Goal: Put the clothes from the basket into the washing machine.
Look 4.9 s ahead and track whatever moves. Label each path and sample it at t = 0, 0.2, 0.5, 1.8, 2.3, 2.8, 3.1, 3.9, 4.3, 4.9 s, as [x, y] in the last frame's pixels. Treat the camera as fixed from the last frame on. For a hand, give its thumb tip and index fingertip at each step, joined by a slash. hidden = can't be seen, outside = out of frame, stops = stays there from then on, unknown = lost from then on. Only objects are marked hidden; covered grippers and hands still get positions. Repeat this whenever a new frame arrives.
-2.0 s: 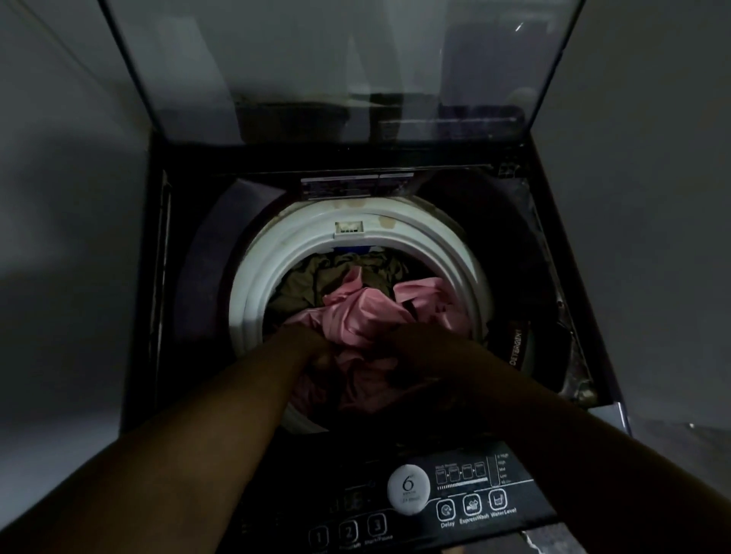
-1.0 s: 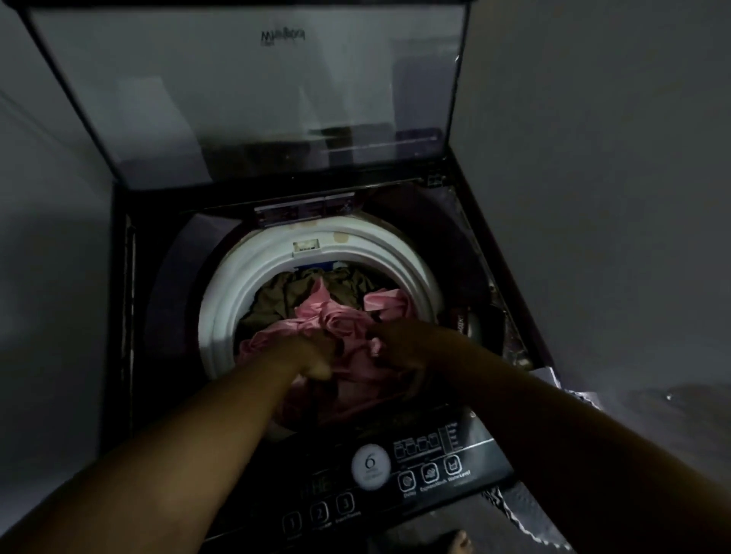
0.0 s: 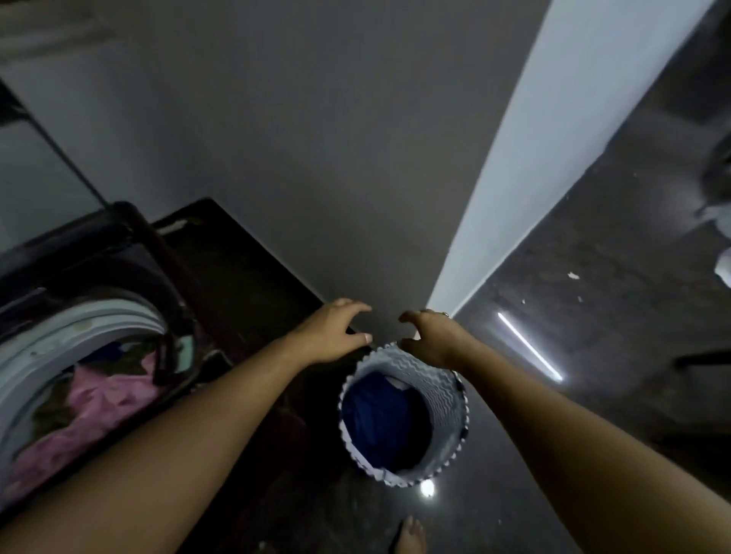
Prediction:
royal blue garment: [380, 420] [380, 420] [380, 420] [409, 424] [416, 411] [468, 361] [475, 330] [212, 212] outside outside
left hand: [370, 338]/[368, 307] [404, 379]/[400, 355] [405, 413]/[398, 397] [392, 421]/[387, 409] [395, 381]/[402, 397] [451, 321]/[449, 323] [494, 245]/[492, 246] [51, 149]/[113, 122] outside outside
right hand: [397, 341]/[401, 317] [432, 382]/[434, 362] [423, 419]/[425, 404] [424, 427]/[418, 425] [432, 393]/[425, 394] [510, 359]/[504, 351] [491, 377]/[503, 290] [317, 144]/[299, 171] outside [26, 353]/[43, 323]

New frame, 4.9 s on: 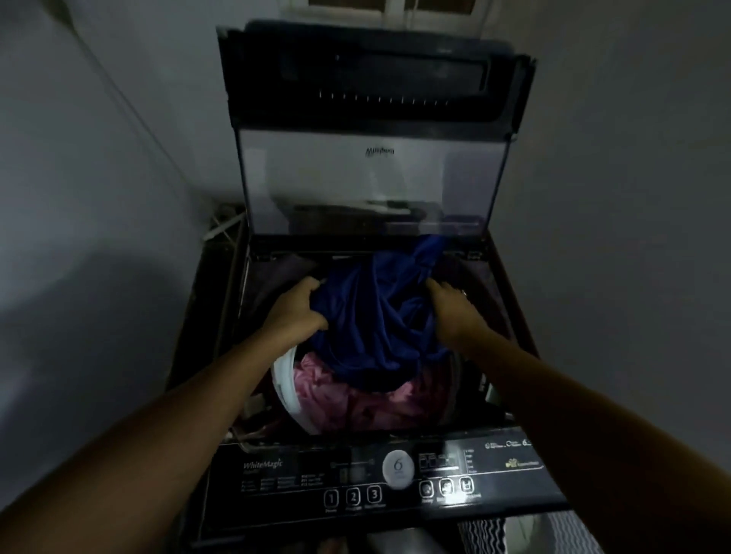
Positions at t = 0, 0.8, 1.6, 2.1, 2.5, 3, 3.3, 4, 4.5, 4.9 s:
royal blue garment: [377, 314] [368, 347] stops
cream towel: [528, 533] [528, 533] [528, 533] [528, 533] [528, 533] [528, 533] [528, 533] [506, 511] [509, 514] [575, 550]
left hand: [327, 327]/[328, 299] [347, 381]/[335, 345] [363, 366]/[342, 349] [473, 354]/[451, 321] [717, 461]/[688, 412] outside/[652, 527] [575, 542]/[564, 523] [506, 502]/[485, 467] [496, 497]/[485, 488] [592, 547]/[583, 534]
right hand: [413, 314]/[417, 292] [387, 386]/[389, 359] [391, 379]/[396, 351] [499, 385]/[495, 347] [723, 481]/[716, 429] outside outside [506, 525]/[529, 514] [526, 526]/[520, 521] outside/[580, 546]

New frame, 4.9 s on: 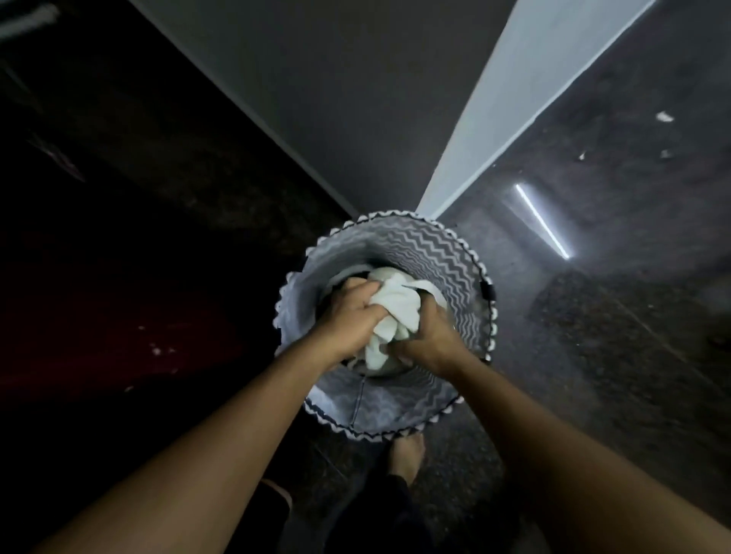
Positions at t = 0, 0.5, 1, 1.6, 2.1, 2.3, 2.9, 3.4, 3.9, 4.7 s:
cream towel: [392, 314] [522, 347] hidden hidden hidden hidden hidden hidden hidden outside
left hand: [390, 304]/[394, 287] [477, 416]/[443, 185] unknown
right hand: [379, 347]/[409, 298] [563, 268]/[554, 223] unknown

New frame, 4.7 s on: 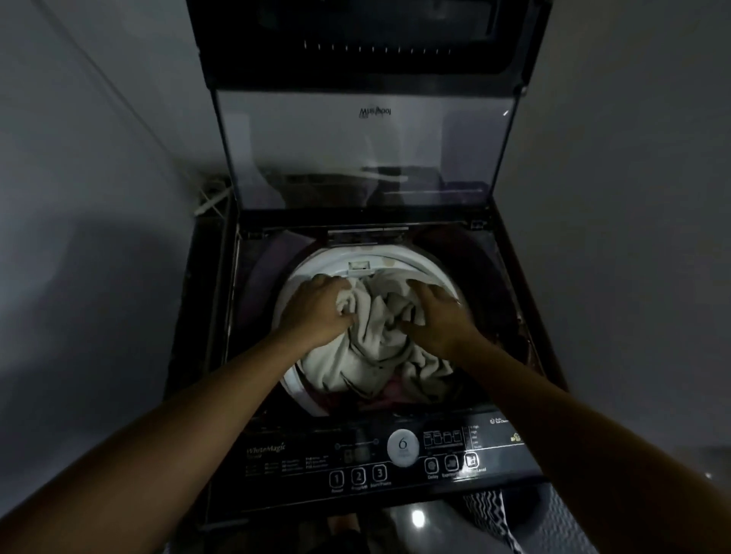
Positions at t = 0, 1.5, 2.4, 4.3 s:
cream towel: [371, 335] [392, 339] stops
dark striped shirt: [514, 496] [514, 496] [514, 496] [497, 477]
left hand: [354, 316]/[349, 288] [394, 307]/[385, 268] [720, 483]/[702, 447] [499, 479]/[495, 455]
right hand: [398, 325]/[411, 283] [442, 328]/[447, 289] outside [526, 482]/[520, 486]

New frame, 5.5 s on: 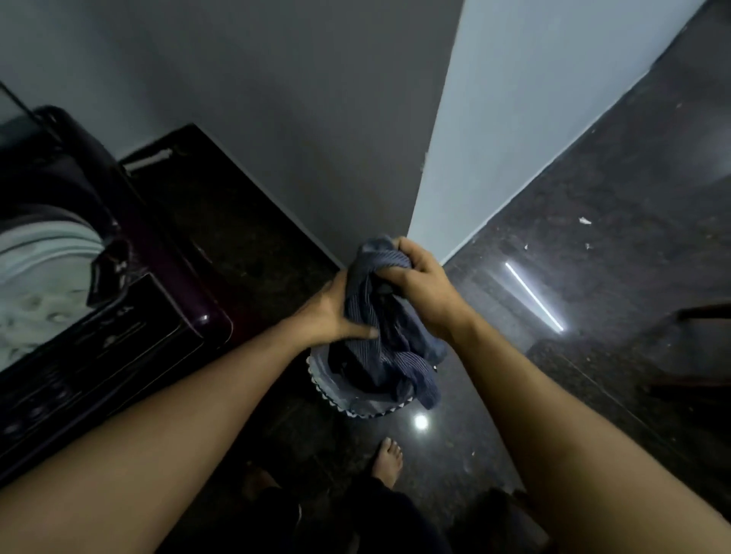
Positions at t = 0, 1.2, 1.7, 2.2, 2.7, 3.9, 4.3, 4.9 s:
dark striped shirt: [388, 320] outside outside outside outside [78, 350] [13, 337] [13, 337]
left hand: [382, 333]/[360, 270] outside outside outside outside [45, 388]/[49, 351] outside [220, 200]/[216, 160]
right hand: [376, 274]/[376, 266] outside outside outside outside [110, 354]/[131, 348] outside/[7, 281] [283, 220]/[291, 181]

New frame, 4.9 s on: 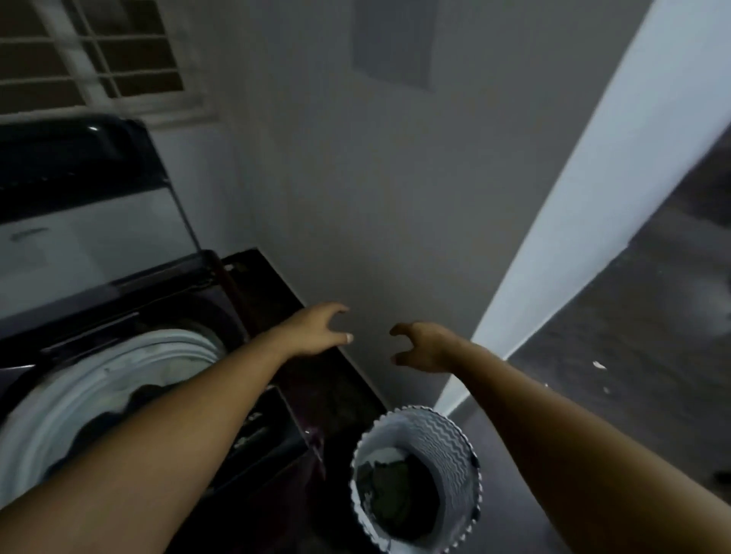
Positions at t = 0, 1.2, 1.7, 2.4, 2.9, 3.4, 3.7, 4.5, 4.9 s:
olive green garment: [394, 493] [394, 493] [398, 484] [402, 483] [437, 434] [386, 306] [249, 271] [75, 384] [107, 402]
left hand: [352, 340]/[345, 309] [398, 485]/[394, 479] [393, 482]/[383, 473] [405, 469]/[405, 467] [441, 445]/[438, 405] [384, 300]/[379, 284] [210, 241]/[226, 248] [27, 393]/[29, 374] [115, 431]/[108, 397]
right hand: [393, 358]/[394, 328] [407, 488]/[412, 481] [405, 489]/[415, 481] [405, 479]/[407, 475] [441, 418]/[437, 412] [400, 375]/[403, 328] [301, 289]/[290, 276] [170, 350]/[158, 341] [115, 422]/[129, 391]

